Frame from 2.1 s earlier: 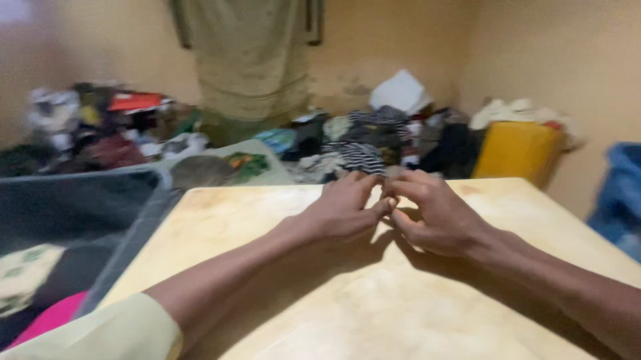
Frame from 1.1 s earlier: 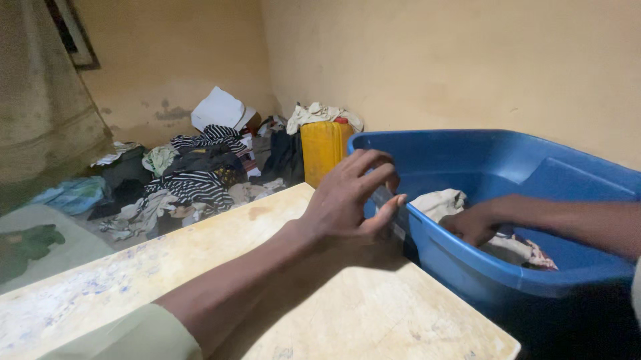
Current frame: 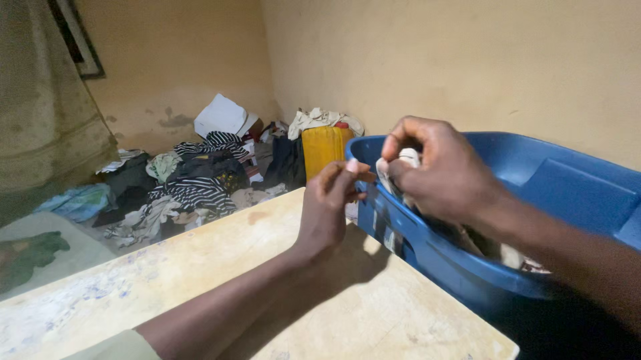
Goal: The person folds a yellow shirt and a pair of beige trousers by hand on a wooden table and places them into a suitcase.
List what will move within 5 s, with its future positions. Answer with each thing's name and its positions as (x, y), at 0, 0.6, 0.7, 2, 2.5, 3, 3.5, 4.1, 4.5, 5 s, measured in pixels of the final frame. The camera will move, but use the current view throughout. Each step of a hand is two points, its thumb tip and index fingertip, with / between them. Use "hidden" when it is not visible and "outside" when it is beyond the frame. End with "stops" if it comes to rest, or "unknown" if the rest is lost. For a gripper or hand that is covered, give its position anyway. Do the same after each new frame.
beige trousers: (451, 225) (386, 257) (376, 254) (67, 341) (69, 349) (84, 346) outside (108, 336) (179, 297) (147, 333)
left hand: (358, 159)/(373, 166) (267, 294)/(289, 287) (247, 278)/(272, 270) (39, 327)/outside (145, 329)/(123, 274) (72, 263)/(75, 223) (232, 355)/(205, 277) (183, 342)/(206, 250) (179, 272)/(134, 225) (199, 307)/(202, 255)
right hand: (395, 173)/(395, 170) outside outside (149, 348)/(146, 325) (166, 250)/(142, 272) (163, 252)/(172, 248) (184, 291)/(191, 290) (187, 270)/(192, 272) (184, 261)/(190, 264) (183, 264)/(189, 269)

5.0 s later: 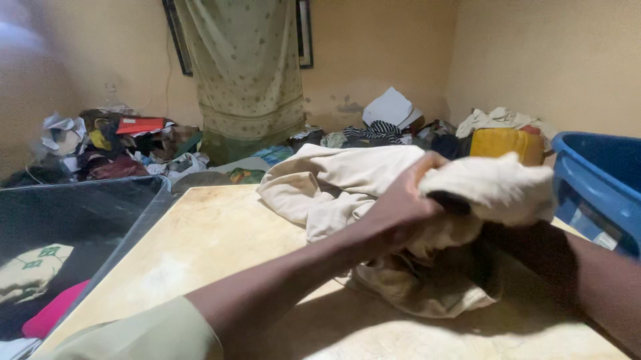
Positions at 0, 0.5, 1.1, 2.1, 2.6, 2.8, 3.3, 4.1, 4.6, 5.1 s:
beige trousers: (416, 215) (428, 211) (454, 213) (452, 230) (433, 236) (417, 235) (353, 204) (341, 206) (336, 211) (335, 216)
left hand: (457, 208)/(452, 180) (439, 215)/(433, 198) (450, 227)/(432, 166) (433, 197)/(434, 173) (405, 189)/(434, 179) (387, 162)/(401, 166) (290, 174)/(314, 171) (338, 200)/(332, 159) (336, 201)/(335, 179) (330, 207)/(322, 188)
right hand: (431, 185)/(425, 193) (425, 188)/(418, 198) (430, 188)/(419, 200) (425, 197)/(397, 229) (399, 201)/(383, 219) (382, 189)/(373, 195) (441, 152)/(431, 147) (410, 161)/(386, 170) (413, 186)/(383, 172) (421, 170)/(417, 174)

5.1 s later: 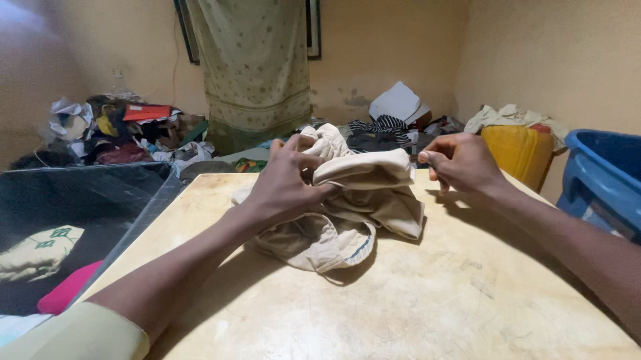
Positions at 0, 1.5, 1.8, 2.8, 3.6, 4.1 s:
beige trousers: (339, 198) (346, 194) (333, 198) (350, 186) (380, 167) (368, 176)
left hand: (334, 189)/(326, 171) (319, 156)/(304, 148) (298, 182)/(277, 179) (289, 147)/(316, 149) (342, 161)/(325, 146) (334, 127)/(349, 159)
right hand: (424, 156)/(420, 160) (422, 143)/(412, 144) (456, 147)/(467, 129) (439, 147)/(445, 132) (437, 128)/(397, 131) (446, 145)/(440, 141)

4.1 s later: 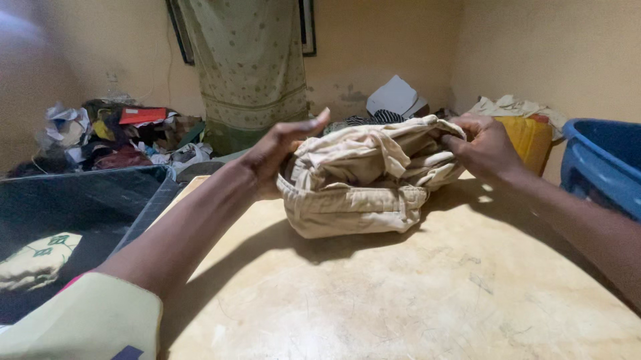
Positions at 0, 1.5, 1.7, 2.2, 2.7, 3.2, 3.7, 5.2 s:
beige trousers: (363, 175) (444, 177) (438, 176) (459, 182) (454, 175) (461, 173) (468, 184) (423, 174)
left hand: (325, 126)/(343, 158) (447, 177)/(437, 159) (441, 177)/(450, 160) (496, 198)/(483, 156) (425, 190)/(423, 177) (437, 183)/(409, 142) (452, 213)/(453, 185) (376, 152)/(383, 163)
right hand: (440, 140)/(435, 136) (412, 197)/(411, 175) (411, 199)/(409, 180) (434, 180)/(434, 164) (434, 192)/(434, 176) (431, 181)/(431, 167) (435, 188)/(434, 175) (389, 189)/(387, 172)

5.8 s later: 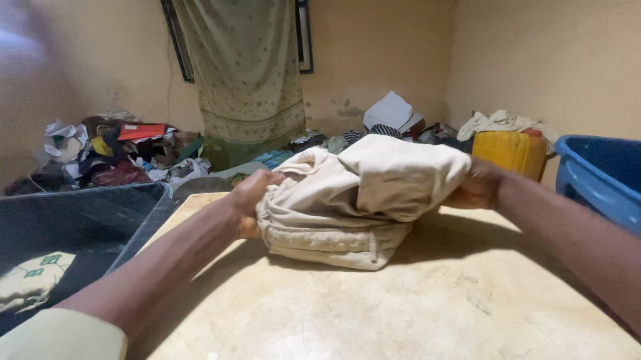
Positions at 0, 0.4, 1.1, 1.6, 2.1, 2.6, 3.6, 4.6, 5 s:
beige trousers: (356, 200) (319, 194) (337, 183) (334, 188) (365, 212) (367, 218) (339, 187) (353, 201) (363, 208)
left hand: (283, 179)/(311, 189) (226, 170)/(247, 179) (247, 170)/(266, 172) (262, 156)/(303, 171) (309, 176)/(346, 193) (359, 270)/(374, 227) (310, 167)/(305, 170) (276, 152)/(309, 174) (304, 220)/(316, 190)
right hand: (429, 164)/(403, 159) (484, 160)/(491, 147) (478, 151)/(466, 143) (409, 183)/(403, 163) (450, 163)/(448, 154) (385, 197)/(372, 199) (341, 242)/(325, 202) (412, 189)/(393, 204) (424, 179)/(419, 174)

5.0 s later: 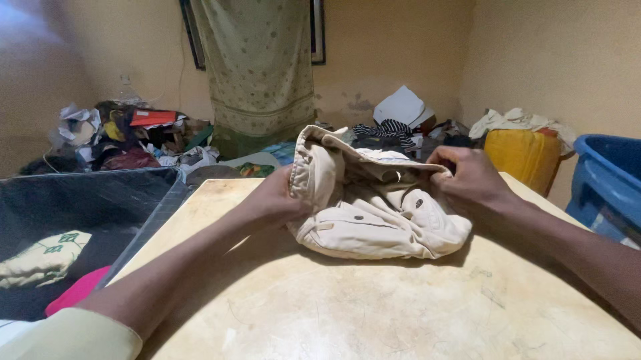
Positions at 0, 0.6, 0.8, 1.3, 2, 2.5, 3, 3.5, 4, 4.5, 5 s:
beige trousers: (376, 200) (362, 164) (350, 144) (341, 154) (355, 161) (356, 194) (364, 229) (353, 257) (342, 256) (345, 255) (348, 258)
left hand: (318, 209)/(330, 180) (275, 154)/(291, 149) (259, 155)/(243, 131) (257, 137)/(288, 146) (263, 145)/(262, 144) (242, 217)/(249, 210) (216, 248)/(258, 265) (262, 178)/(271, 171) (285, 182)/(268, 187) (255, 145)/(262, 159) (250, 159)/(258, 169)
right hand: (437, 175)/(432, 170) (462, 148)/(437, 153) (446, 138)/(432, 126) (427, 139)/(413, 140) (443, 142)/(429, 144) (473, 200)/(468, 204) (520, 279)/(525, 294) (330, 172)/(342, 178) (340, 159)/(341, 165) (345, 152)/(333, 165) (353, 144)/(336, 157)

